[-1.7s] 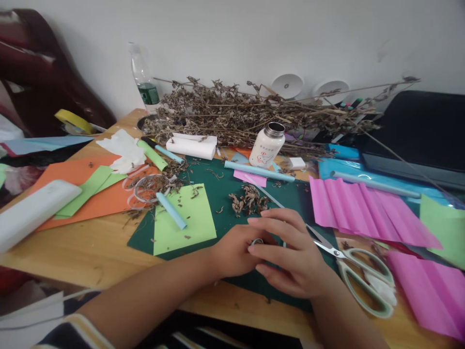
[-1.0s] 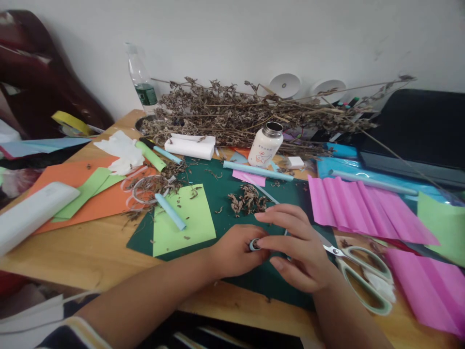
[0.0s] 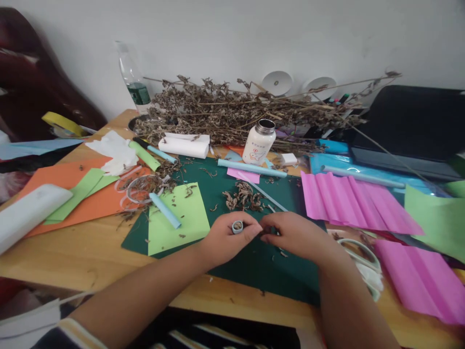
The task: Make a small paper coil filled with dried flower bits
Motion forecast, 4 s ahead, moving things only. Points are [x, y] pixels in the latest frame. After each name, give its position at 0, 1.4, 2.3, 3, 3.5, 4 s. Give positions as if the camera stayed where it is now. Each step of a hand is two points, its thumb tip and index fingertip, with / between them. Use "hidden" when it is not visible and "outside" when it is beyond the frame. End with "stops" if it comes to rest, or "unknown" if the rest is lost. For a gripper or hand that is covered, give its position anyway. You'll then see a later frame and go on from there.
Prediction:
light blue paper tube: [237, 227] [234, 226] [188, 175] [224, 202] [248, 238] [247, 237]
left hand: [257, 226]/[258, 234] [253, 228]/[243, 235] [195, 173]/[193, 160] [239, 201]/[239, 204] [268, 242]/[273, 240] [259, 240]/[270, 240]
right hand: [265, 236]/[263, 238] [249, 236]/[249, 225] [278, 199]/[270, 198] [285, 206]/[283, 205] [258, 232]/[258, 235] [253, 235]/[252, 240]

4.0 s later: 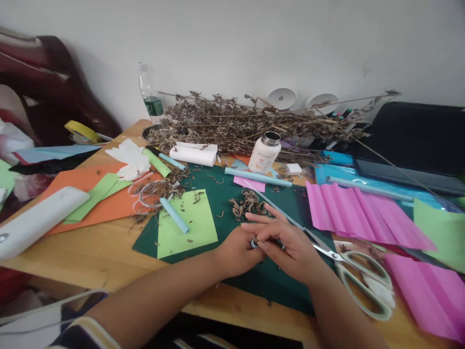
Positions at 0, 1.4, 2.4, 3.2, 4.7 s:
left hand: [266, 247]/[277, 248] [271, 250]/[271, 255] [271, 251]/[265, 256] [268, 245]/[272, 250] [272, 248]/[279, 251]
right hand: [261, 242]/[260, 246] [263, 245]/[257, 248] [265, 248]/[259, 250] [266, 254]/[256, 247] [259, 243]/[257, 241]

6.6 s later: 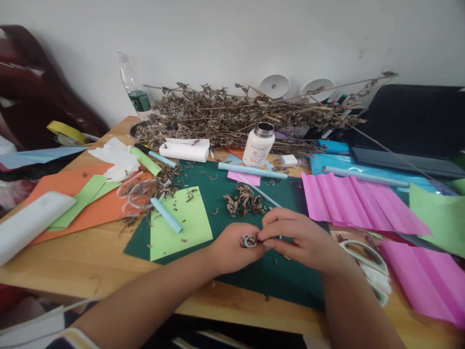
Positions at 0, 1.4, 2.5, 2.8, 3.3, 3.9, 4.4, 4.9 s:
light blue paper tube: [249, 240] [249, 241] [237, 226] [236, 225] [241, 232] [246, 241] hidden hidden
left hand: [266, 244]/[255, 252] [265, 248]/[263, 251] [259, 228]/[258, 235] [259, 228]/[256, 234] [265, 246]/[252, 247] [237, 225]/[263, 252] [249, 232]/[265, 244] [257, 247]/[264, 262]
right hand: [267, 241]/[258, 240] [255, 246]/[254, 250] [267, 202]/[265, 200] [268, 232]/[258, 229] [255, 234]/[254, 237] [259, 245]/[253, 247] [278, 223]/[268, 218] [273, 200]/[269, 198]

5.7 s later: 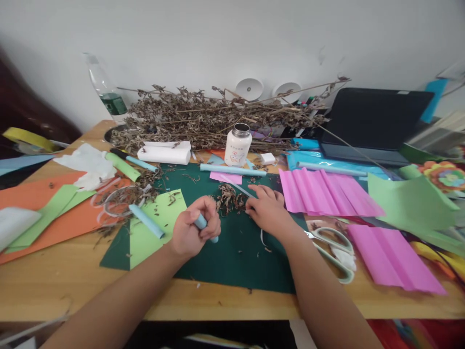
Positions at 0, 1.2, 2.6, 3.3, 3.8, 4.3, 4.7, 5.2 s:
light blue paper tube: [204, 226] [208, 235] [212, 228] [207, 224] [213, 242] [214, 245] [203, 235] hidden
small dried flower sprig: hidden [231, 209] [224, 219] [217, 219] [209, 217] [214, 220] [207, 201] [216, 227]
left hand: [201, 212]/[211, 216] [214, 227]/[224, 194] [231, 230]/[229, 218] [229, 219]/[227, 221] [224, 217]/[218, 222] [230, 223]/[224, 228] [215, 206]/[204, 215] [233, 225]/[222, 234]
right hand: [250, 210]/[250, 212] [243, 218]/[243, 210] [240, 223]/[238, 227] [235, 220]/[235, 226] [240, 226]/[242, 237] [231, 228]/[240, 241] [241, 226]/[256, 241] [274, 183]/[272, 174]

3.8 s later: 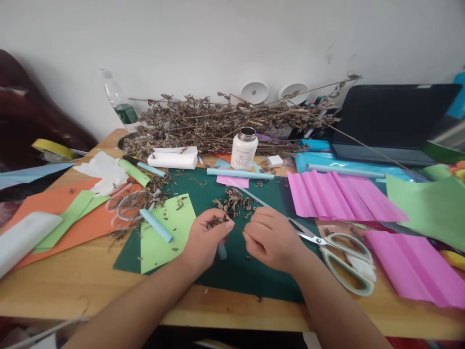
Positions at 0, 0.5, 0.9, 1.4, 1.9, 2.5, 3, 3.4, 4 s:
light blue paper tube: [221, 247] [222, 251] [211, 240] hidden hidden hidden hidden [235, 245] [235, 248]
small dried flower sprig: [217, 222] [222, 225] [215, 206] [224, 233] [224, 240] [231, 243] stops
left hand: [232, 223]/[226, 227] [238, 228]/[231, 233] [222, 211]/[212, 220] [240, 230]/[230, 239] [247, 259]/[236, 260] [255, 255]/[253, 254] [252, 247]/[243, 254] [248, 250]/[237, 254] [253, 253]/[241, 262]
right hand: [248, 232]/[250, 243] [238, 233]/[248, 247] [249, 232]/[265, 248] [283, 187]/[281, 178] [252, 244]/[228, 247] [254, 245]/[248, 248] [245, 239]/[239, 241] [243, 243]/[231, 242] [236, 245]/[233, 245]

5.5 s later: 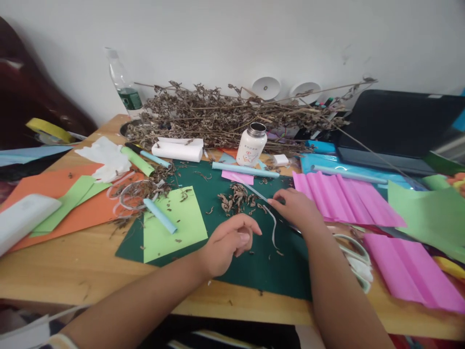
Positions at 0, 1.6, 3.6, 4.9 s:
long translucent plastic rod: [270, 203] [334, 185] [349, 223] [387, 241]
right hand: [272, 199]/[275, 202] [257, 224]/[261, 253] [326, 227]/[306, 253] [365, 233]/[324, 257]

